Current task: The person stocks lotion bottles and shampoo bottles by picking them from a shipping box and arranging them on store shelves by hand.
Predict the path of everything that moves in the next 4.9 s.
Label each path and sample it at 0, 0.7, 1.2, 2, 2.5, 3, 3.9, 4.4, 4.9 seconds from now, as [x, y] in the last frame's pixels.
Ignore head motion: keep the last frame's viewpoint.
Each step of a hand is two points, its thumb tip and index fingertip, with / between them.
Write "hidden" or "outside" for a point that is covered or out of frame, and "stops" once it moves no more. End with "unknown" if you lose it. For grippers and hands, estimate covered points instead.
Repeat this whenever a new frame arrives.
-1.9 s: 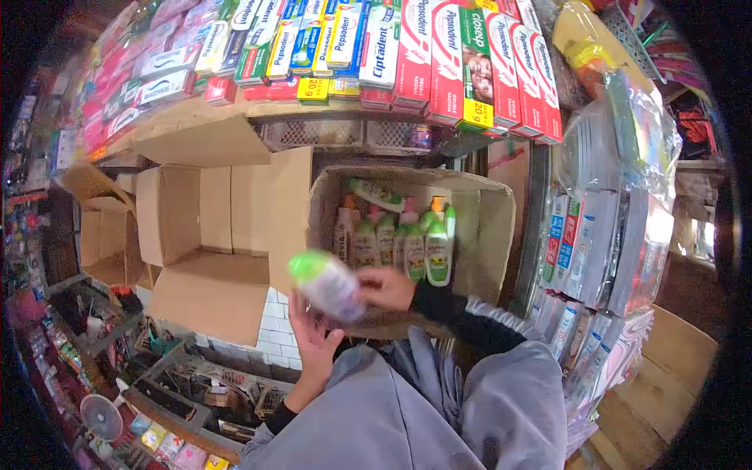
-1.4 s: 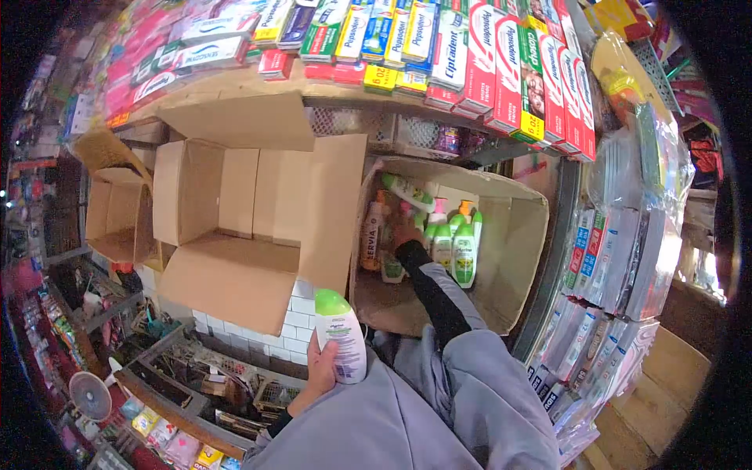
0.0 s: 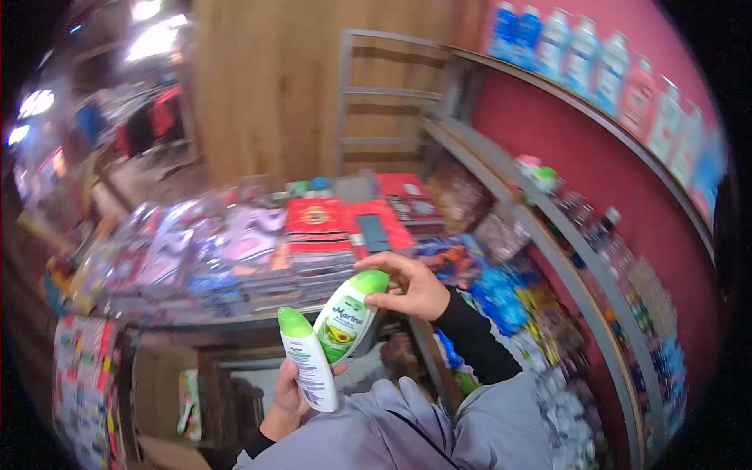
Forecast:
white Marina lotion bottle with green cap: [308, 360] [422, 265] [393, 231] [396, 230] [395, 232] [398, 233] [445, 206] [528, 116] [535, 148]
white Marina lotion bottle with green cap: [349, 315] [477, 213] [508, 125] [507, 152] stops
left hand: [290, 364]/[314, 339] [409, 259]/[428, 252] [386, 224]/[394, 226] [389, 219]/[398, 225] [389, 222]/[398, 228] [391, 226]/[400, 230] [437, 222]/[445, 216] [425, 244]/[438, 246] [423, 241]/[434, 245]
right hand: [370, 300]/[358, 270] [494, 206]/[491, 190] [517, 116]/[520, 108] [517, 142]/[518, 134] [515, 143]/[517, 134] [515, 145]/[516, 136] [449, 185]/[443, 171] [546, 114]/[548, 101] [540, 146]/[542, 135]

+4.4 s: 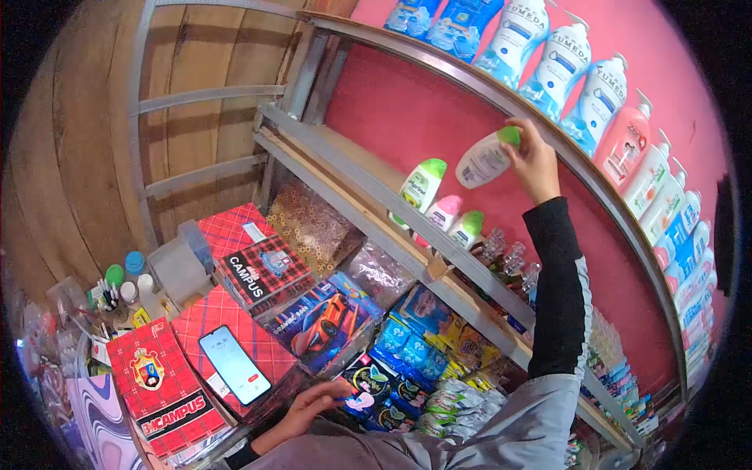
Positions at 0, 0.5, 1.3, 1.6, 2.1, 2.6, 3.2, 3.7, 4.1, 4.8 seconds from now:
white Marina lotion bottle with green cap: [486, 157] [455, 178] [450, 184] [441, 180] stops
left hand: [329, 398]/[344, 382] [320, 385]/[333, 373] [330, 381]/[340, 374] [334, 381]/[345, 376] [341, 380]/[352, 374] [344, 384]/[353, 378] [346, 398]/[356, 390] outside outside unknown
right hand: [505, 146]/[512, 125] [456, 169]/[458, 152] [453, 170]/[458, 163] [446, 164]/[450, 156] [443, 165]/[445, 156] [441, 158]/[440, 158] [467, 135]/[465, 130] [402, 348]/[392, 332] outside unknown

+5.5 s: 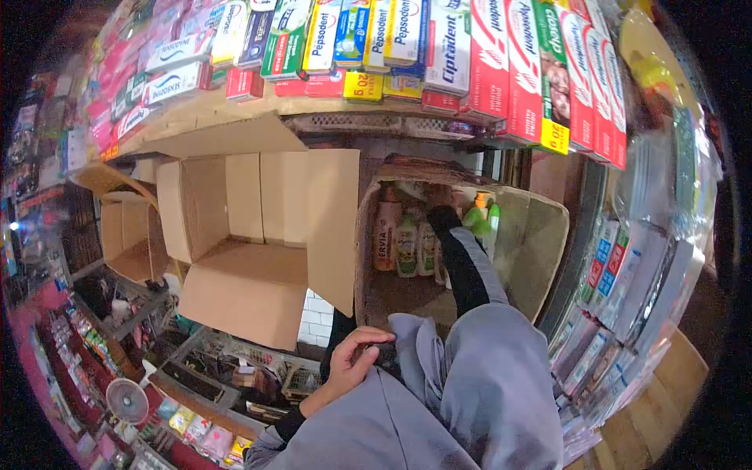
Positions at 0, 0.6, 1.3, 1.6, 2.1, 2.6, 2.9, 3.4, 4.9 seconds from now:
white Marina lotion bottle with green cap: [414, 192] [386, 307] [363, 377] [343, 424] outside outside outside outside outside
white Marina lotion bottle with green cap: [457, 259] [457, 259] [453, 265] [459, 279] outside outside outside outside outside
left hand: [376, 350]/[384, 339] [410, 342]/[374, 285] [351, 376]/[372, 337] [328, 418]/[364, 387] outside outside outside outside outside
right hand: [415, 204]/[426, 182] [408, 336]/[402, 288] [450, 247]/[448, 224] [462, 275]/[462, 258] outside outside outside outside outside

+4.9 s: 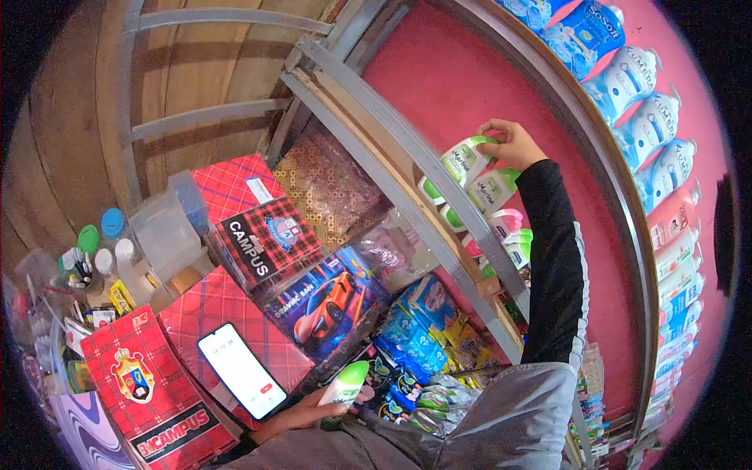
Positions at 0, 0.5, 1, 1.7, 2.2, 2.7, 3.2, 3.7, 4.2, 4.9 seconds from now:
white Marina lotion bottle with green cap: [342, 392] [340, 394] [345, 413] [592, 151] [493, 144] [492, 145] [495, 153] [497, 148] hidden hidden
left hand: [347, 407]/[360, 388] [344, 405]/[359, 390] [320, 403]/[367, 405] [336, 394]/[366, 389] [339, 393]/[360, 381] [341, 395]/[359, 381] [342, 395]/[360, 383] [349, 410]/[368, 392] [359, 445]/[366, 415] outside
right hand: [479, 150]/[477, 138] [481, 135]/[483, 113] [366, 402]/[345, 381] [616, 172]/[630, 155] [503, 137]/[504, 126] [492, 142]/[485, 132] [493, 140]/[484, 133] [496, 141]/[486, 130] [588, 143]/[580, 114] unknown

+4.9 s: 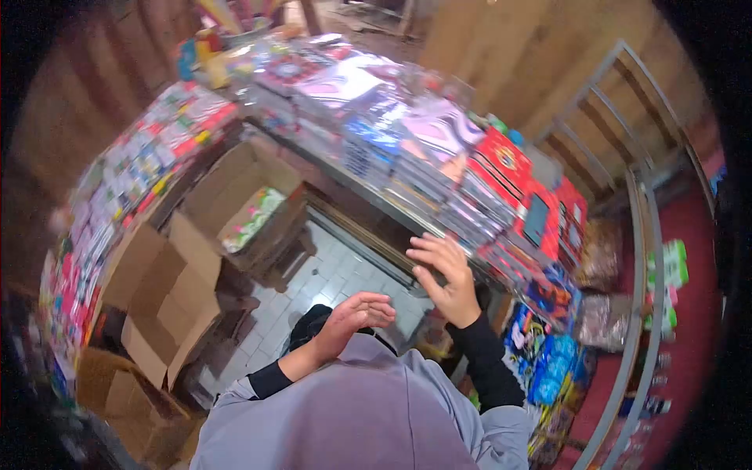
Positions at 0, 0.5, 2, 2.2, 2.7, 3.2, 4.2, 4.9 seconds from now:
white Marina lotion bottle with green cap: hidden [234, 184] [225, 213] [224, 215] [219, 215] [213, 256] [463, 392] [575, 288]
white Marina lotion bottle with green cap: hidden hidden [280, 217] [281, 220] [271, 213] [260, 239] [498, 398] [694, 243]
left hand: [366, 314]/[384, 300] [188, 253]/[204, 244] [225, 215]/[236, 217] [222, 219]/[236, 220] [216, 218]/[231, 216] [207, 246]/[229, 235] [468, 382]/[473, 391] [577, 284]/[579, 292]
right hand: [417, 271]/[414, 254] [261, 194]/[259, 195] [266, 210]/[262, 200] [273, 216]/[270, 207] [266, 208]/[263, 197] [251, 229]/[264, 188] [525, 410]/[541, 389] [707, 256]/[715, 252]

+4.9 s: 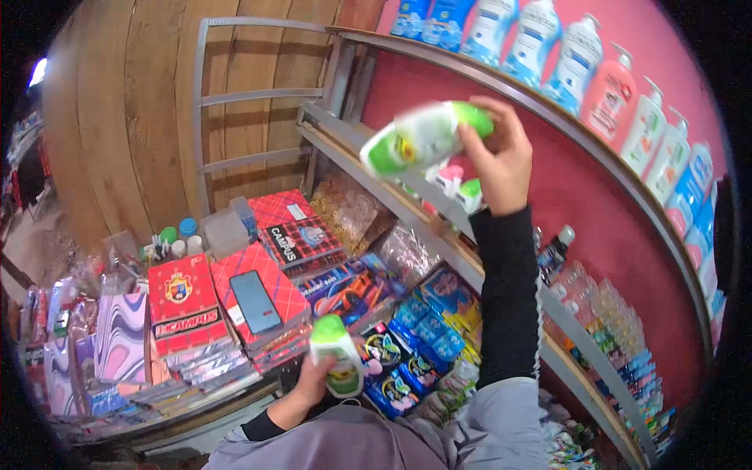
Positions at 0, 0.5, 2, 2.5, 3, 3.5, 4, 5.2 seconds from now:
white Marina lotion bottle with green cap: [336, 356] [326, 323] [325, 287] [373, 68] [407, 117] [411, 124] [410, 121] hidden
white Marina lotion bottle with green cap: [423, 139] [377, 121] [383, 135] stops
left hand: [331, 357]/[348, 338] [326, 320]/[336, 321] [321, 293]/[341, 288] [342, 325]/[352, 310] [336, 326]/[348, 316] [334, 325]/[346, 315] [334, 327]/[348, 316] outside
right hand: [463, 128]/[472, 105] [383, 107]/[387, 96] [320, 268]/[309, 259] [391, 69]/[387, 48] [407, 110]/[410, 102] [412, 122]/[407, 116] [407, 122]/[402, 112] outside

